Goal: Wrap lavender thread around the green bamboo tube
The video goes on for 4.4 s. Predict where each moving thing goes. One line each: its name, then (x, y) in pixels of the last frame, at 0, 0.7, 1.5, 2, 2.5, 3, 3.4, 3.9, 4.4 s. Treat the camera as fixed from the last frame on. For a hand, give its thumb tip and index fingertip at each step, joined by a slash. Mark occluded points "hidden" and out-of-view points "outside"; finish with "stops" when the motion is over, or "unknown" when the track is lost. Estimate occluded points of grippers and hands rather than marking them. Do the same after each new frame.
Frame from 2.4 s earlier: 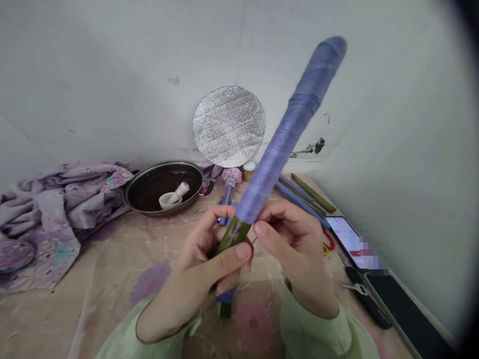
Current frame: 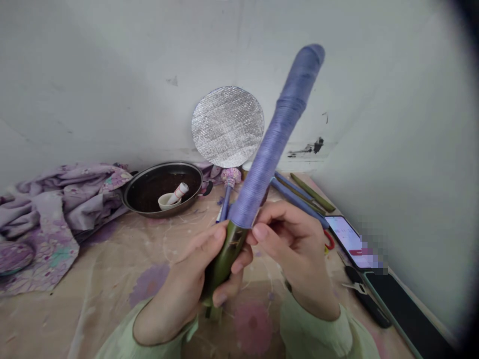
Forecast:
green bamboo tube partly wrapped in lavender thread: (258, 177) (249, 170) (248, 172) (248, 188) (236, 189) (185, 221) (176, 231) (170, 245) (159, 255)
left hand: (228, 225)/(253, 251) (232, 221)/(235, 264) (281, 299)/(218, 286) (269, 346)/(216, 308) unknown
right hand: (247, 226)/(256, 240) (239, 233)/(256, 244) (238, 239)/(252, 249) (241, 252)/(220, 246) (215, 239)/(222, 252) (197, 252)/(207, 262) (189, 259)/(201, 267) (183, 256)/(202, 263) (175, 262)/(198, 269)

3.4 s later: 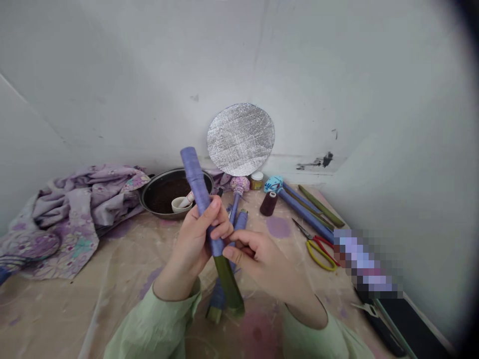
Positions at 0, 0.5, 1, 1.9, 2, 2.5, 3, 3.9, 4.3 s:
green bamboo tube partly wrapped in lavender thread: (212, 227) (207, 237) (201, 244) (195, 243) (194, 243) (202, 249) (261, 198) (282, 193) (278, 190)
left hand: (230, 198)/(219, 212) (217, 202)/(213, 209) (208, 200)/(205, 209) (185, 224)/(206, 197) (182, 227)/(209, 201) (192, 229)/(225, 204) (257, 237)/(252, 209) (252, 237)/(256, 222) (247, 235)/(250, 216)
right hand: (218, 251)/(227, 258) (215, 247)/(228, 255) (211, 251)/(225, 259) (213, 249)/(220, 262) (212, 251)/(218, 268) (218, 255)/(209, 305) (255, 216)/(245, 235) (261, 215)/(256, 237) (258, 223)/(259, 233)

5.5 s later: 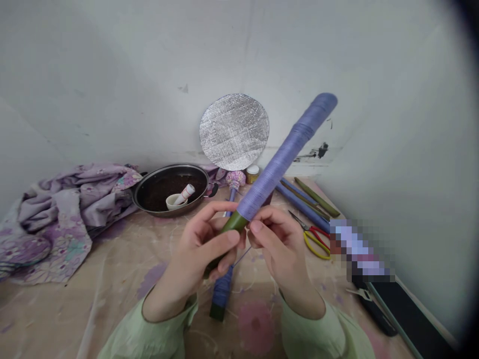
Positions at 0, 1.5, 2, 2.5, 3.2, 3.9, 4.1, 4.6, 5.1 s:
green bamboo tube partly wrapped in lavender thread: (269, 179) (256, 186) (267, 175) (262, 180) (267, 178) (259, 186) (259, 185) (266, 182) (267, 182)
left hand: (241, 229)/(244, 211) (233, 227)/(240, 225) (240, 223)/(253, 229) (256, 235)/(245, 222) (246, 224)/(252, 229) (239, 221)/(249, 225) (246, 232)/(245, 225) (242, 222)/(252, 232) (252, 235)/(248, 226)
right hand: (247, 221)/(250, 233) (249, 220)/(253, 231) (254, 219)/(260, 235) stops

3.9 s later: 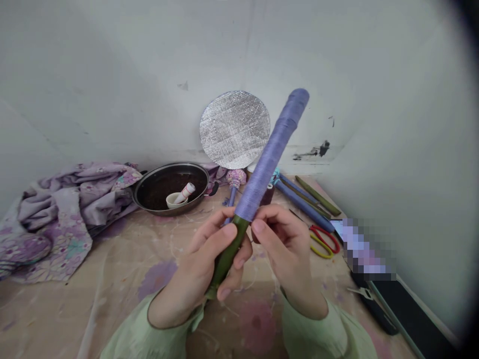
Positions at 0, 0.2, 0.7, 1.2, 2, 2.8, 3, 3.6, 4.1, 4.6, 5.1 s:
green bamboo tube partly wrapped in lavender thread: (257, 184) (258, 183) (265, 180) (265, 180) (259, 179) (269, 187) (269, 171) (287, 169) (300, 168) (278, 168) (273, 171)
left hand: (236, 220)/(247, 224) (244, 232)/(243, 224) (240, 221)/(250, 232) (249, 235)/(246, 226) (233, 219)/(250, 234) (222, 224)/(256, 201) (237, 229)/(243, 195) (232, 217)/(230, 230) (230, 218)/(220, 238) (244, 228)/(236, 212) (243, 230)/(238, 206)
right hand: (250, 220)/(254, 231) (249, 221)/(253, 232) (251, 220)/(256, 233) (247, 221)/(254, 235) (250, 218)/(256, 231) (247, 227)/(233, 232) (246, 216)/(237, 218) (235, 222)/(236, 226) (233, 230)/(231, 233) (242, 215)/(237, 215) (245, 213)/(238, 211)

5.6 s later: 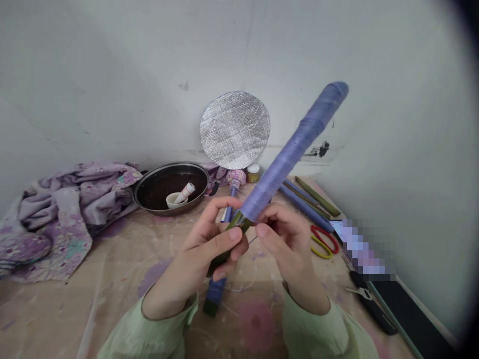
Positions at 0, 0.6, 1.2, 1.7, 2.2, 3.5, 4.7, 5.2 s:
green bamboo tube partly wrapped in lavender thread: (273, 179) (272, 176) (296, 185) (289, 172) (277, 168) (264, 180) (277, 177) (271, 184)
left hand: (244, 226)/(244, 208) (227, 222)/(243, 205) (229, 228)/(265, 249) (244, 229)/(240, 212) (240, 219)/(244, 220) (237, 217)/(244, 229) (232, 220)/(252, 248) (234, 206)/(243, 239)
right hand: (252, 224)/(254, 234) (247, 222)/(249, 233) (247, 240)/(236, 227) (244, 216)/(247, 224) (247, 213)/(247, 213) (250, 218)/(252, 225) (252, 221)/(253, 227) (244, 220)/(247, 233)

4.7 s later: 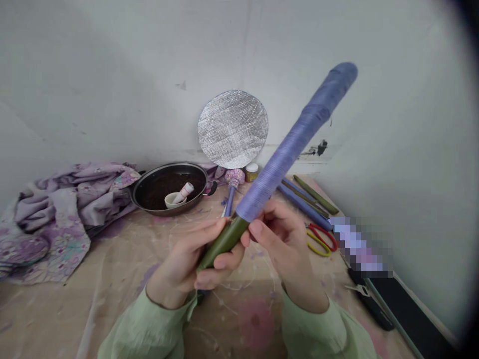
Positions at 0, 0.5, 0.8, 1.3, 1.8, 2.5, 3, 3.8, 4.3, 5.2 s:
green bamboo tube partly wrapped in lavender thread: (272, 176) (266, 183) (256, 199) (232, 228) (217, 209) (201, 220) (197, 234) (198, 242) (207, 191) (221, 169)
left hand: (228, 219)/(247, 247) (230, 206)/(239, 238) (213, 205)/(222, 197) (225, 237)/(254, 222) (220, 213)/(235, 193) (214, 218)/(220, 208) unknown
right hand: (247, 220)/(249, 226) (239, 220)/(243, 232) (238, 226)/(246, 234) (248, 239)/(244, 252) (244, 211)/(242, 222) (235, 225)/(233, 236) (231, 228)/(226, 239) (225, 241)/(229, 248) (229, 212)/(234, 217) (230, 208)/(235, 218)

